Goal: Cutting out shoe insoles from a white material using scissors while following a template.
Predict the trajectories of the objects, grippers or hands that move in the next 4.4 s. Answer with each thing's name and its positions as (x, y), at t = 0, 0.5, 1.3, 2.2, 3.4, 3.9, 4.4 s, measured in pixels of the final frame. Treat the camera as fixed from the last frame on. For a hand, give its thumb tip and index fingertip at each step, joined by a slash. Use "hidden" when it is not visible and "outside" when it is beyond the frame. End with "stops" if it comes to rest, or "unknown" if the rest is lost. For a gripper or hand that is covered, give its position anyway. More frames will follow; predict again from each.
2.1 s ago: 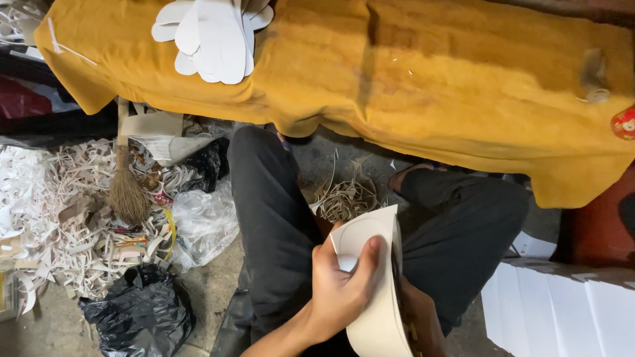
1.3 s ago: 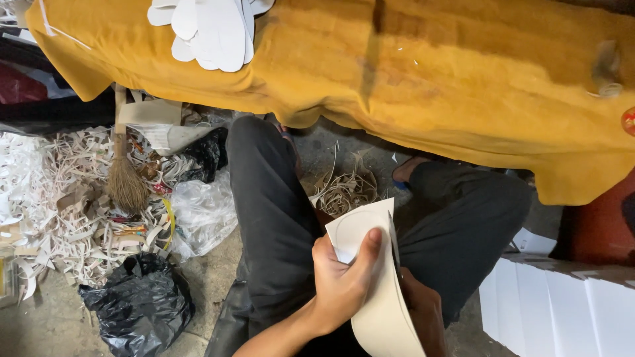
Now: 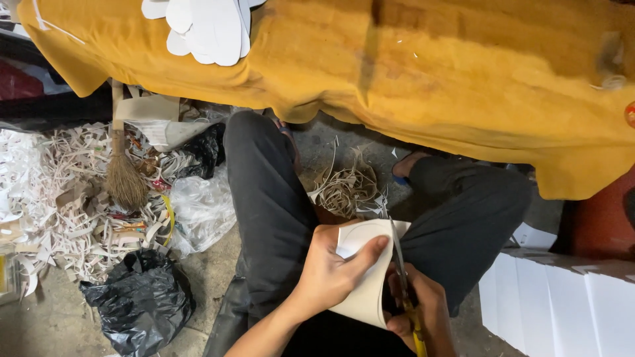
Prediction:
white insole sheet: (365, 272) (364, 270) (357, 268) (343, 257) (340, 225) (336, 226) (336, 218)
large yellow-handled scissors: (404, 286) (406, 286) (410, 281) (411, 273) (402, 274) (405, 274) (406, 270)
left hand: (384, 238)/(360, 260) (385, 238)/(361, 260) (388, 240)/(340, 250) (323, 233)/(346, 234) (398, 227)/(392, 255) (396, 229)/(389, 265) (394, 227)/(385, 258)
right hand: (390, 316)/(385, 280) (392, 319)/(389, 284) (403, 323)/(397, 286) (403, 305)/(391, 266) (391, 306)/(382, 273) (393, 307)/(383, 273) (391, 309)/(385, 267)

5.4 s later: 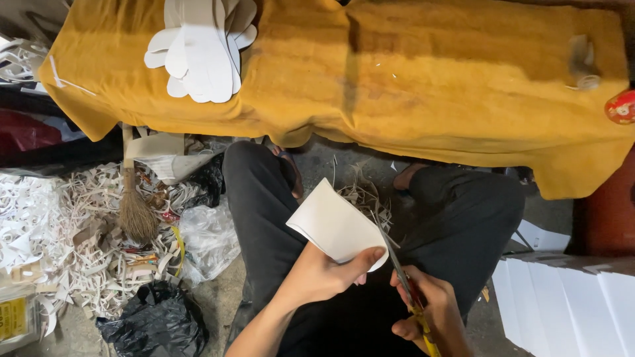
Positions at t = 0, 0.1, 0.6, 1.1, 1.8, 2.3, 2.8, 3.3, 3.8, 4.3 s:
white insole sheet: (335, 224) (333, 225) (311, 192) (316, 191) (334, 194) (350, 206) (346, 196) (342, 195) (351, 203) (350, 206)
large yellow-handled scissors: (407, 286) (407, 285) (407, 286) (407, 287) (412, 284) (415, 286) (406, 285) (404, 300) (408, 301) (403, 293)
left hand: (381, 251)/(368, 271) (380, 251)/(369, 268) (359, 225)/(348, 227) (363, 230)/(364, 235) (376, 237)/(375, 225) (389, 248)/(384, 218) (362, 218)/(360, 208) (367, 228)/(360, 208) (376, 237)/(371, 223) (370, 237)/(363, 216)
right hand: (395, 324)/(393, 287) (397, 325)/(395, 291) (394, 324)/(393, 290) (393, 321)/(393, 292) (393, 317)/(398, 283) (396, 314)/(406, 294) (387, 315)/(393, 293) (388, 319)/(386, 298) (391, 311)/(386, 296) (389, 318)/(382, 294)

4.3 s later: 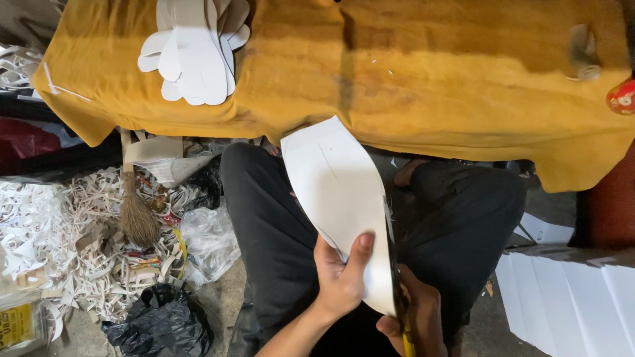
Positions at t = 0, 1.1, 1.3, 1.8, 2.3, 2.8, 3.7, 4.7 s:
white insole sheet: (344, 206) (362, 228) (358, 225) (352, 224) (363, 230) (367, 233) (360, 239) (357, 235)
large yellow-handled scissors: (400, 293) (399, 292) (402, 286) (401, 292) (407, 292) (407, 293) (410, 283) (408, 283)
left hand: (364, 237)/(358, 216) (359, 227)/(356, 240) (369, 220)/(372, 219) (367, 223)/(362, 226) (376, 233)/(371, 214) (376, 227)/(376, 232) (372, 231)/(372, 232) (366, 222)/(334, 255)
right hand: (385, 318)/(380, 293) (394, 268)/(397, 302) (399, 270)/(388, 291) (393, 282)/(390, 294) (404, 270)/(406, 297) (404, 275)/(402, 296) (404, 287)/(397, 298) (390, 311)/(394, 289)

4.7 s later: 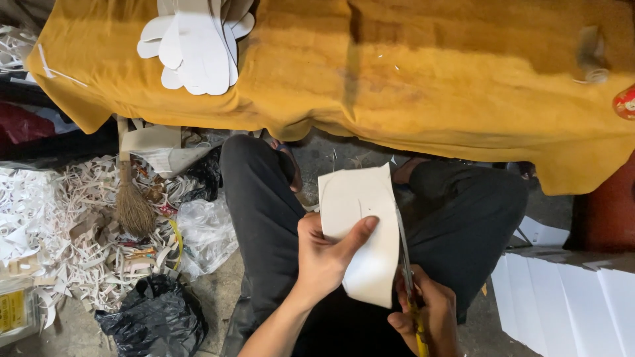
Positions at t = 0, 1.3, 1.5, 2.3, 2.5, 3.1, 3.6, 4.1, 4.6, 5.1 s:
white insole sheet: (362, 234) (364, 251) (366, 257) (359, 263) (364, 257) (364, 263) (356, 266) (323, 237) (328, 243) (323, 237)
large yellow-handled scissors: (410, 283) (412, 284) (416, 282) (422, 282) (423, 281) (441, 272) (438, 247) (400, 267) (397, 267) (390, 271)
left hand: (372, 221)/(338, 253) (378, 232)/(347, 260) (383, 238)/(344, 260) (386, 241)/(331, 245) (384, 235)/(331, 243) (387, 241)/(347, 252) (319, 262)/(333, 246) (358, 243)/(349, 228) (376, 237)/(387, 257) (367, 228)/(376, 248)
right hand: (391, 311)/(395, 287) (387, 314)/(397, 279) (390, 312)/(401, 274) (397, 317)/(413, 271) (398, 316)/(414, 272) (427, 273)/(422, 266) (406, 252)/(398, 252) (375, 273)/(372, 270) (383, 296)/(374, 261) (382, 308)/(372, 268)

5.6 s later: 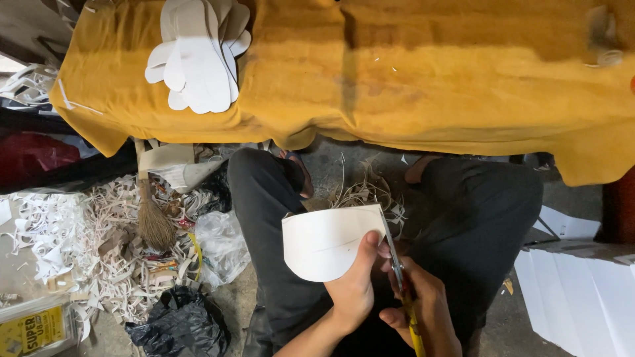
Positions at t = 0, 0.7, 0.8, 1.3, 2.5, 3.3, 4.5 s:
white insole sheet: (327, 243) (328, 242) (331, 240) (329, 233) (317, 206) (332, 206) (369, 244)
large yellow-handled scissors: (399, 278) (406, 276) (405, 276) (407, 279) (414, 281) (418, 281) (426, 270)
left hand: (374, 232)/(382, 251) (382, 235)/(386, 260) (380, 236)/(385, 256) (376, 236)/(384, 255) (374, 238)/(373, 237) (384, 243)/(383, 248) (381, 269)/(380, 236)
right hand: (386, 314)/(384, 273) (389, 310)/(390, 281) (387, 310)/(386, 273) (384, 308)/(392, 276) (389, 313)/(402, 280) (391, 308)/(411, 284) (395, 275)/(405, 285)

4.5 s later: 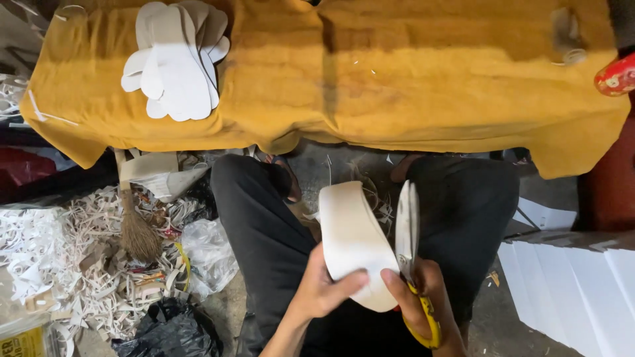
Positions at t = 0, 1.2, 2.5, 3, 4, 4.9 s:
white insole sheet: (354, 243) (328, 227) (338, 236) (344, 245) (351, 253) (363, 265)
large yellow-handled scissors: (411, 266) (396, 289) (399, 296) (399, 301) (399, 297) (387, 256)
left hand: (365, 268)/(365, 235) (349, 245)/(328, 213) (355, 252)/(324, 210) (359, 258)/(327, 208) (347, 252)/(344, 218) (360, 239)/(355, 227)
right hand: (381, 272)/(391, 282) (391, 328)/(388, 303) (373, 314)/(378, 296) (389, 310)/(384, 308) (389, 303)/(385, 311) (393, 296)/(388, 307)

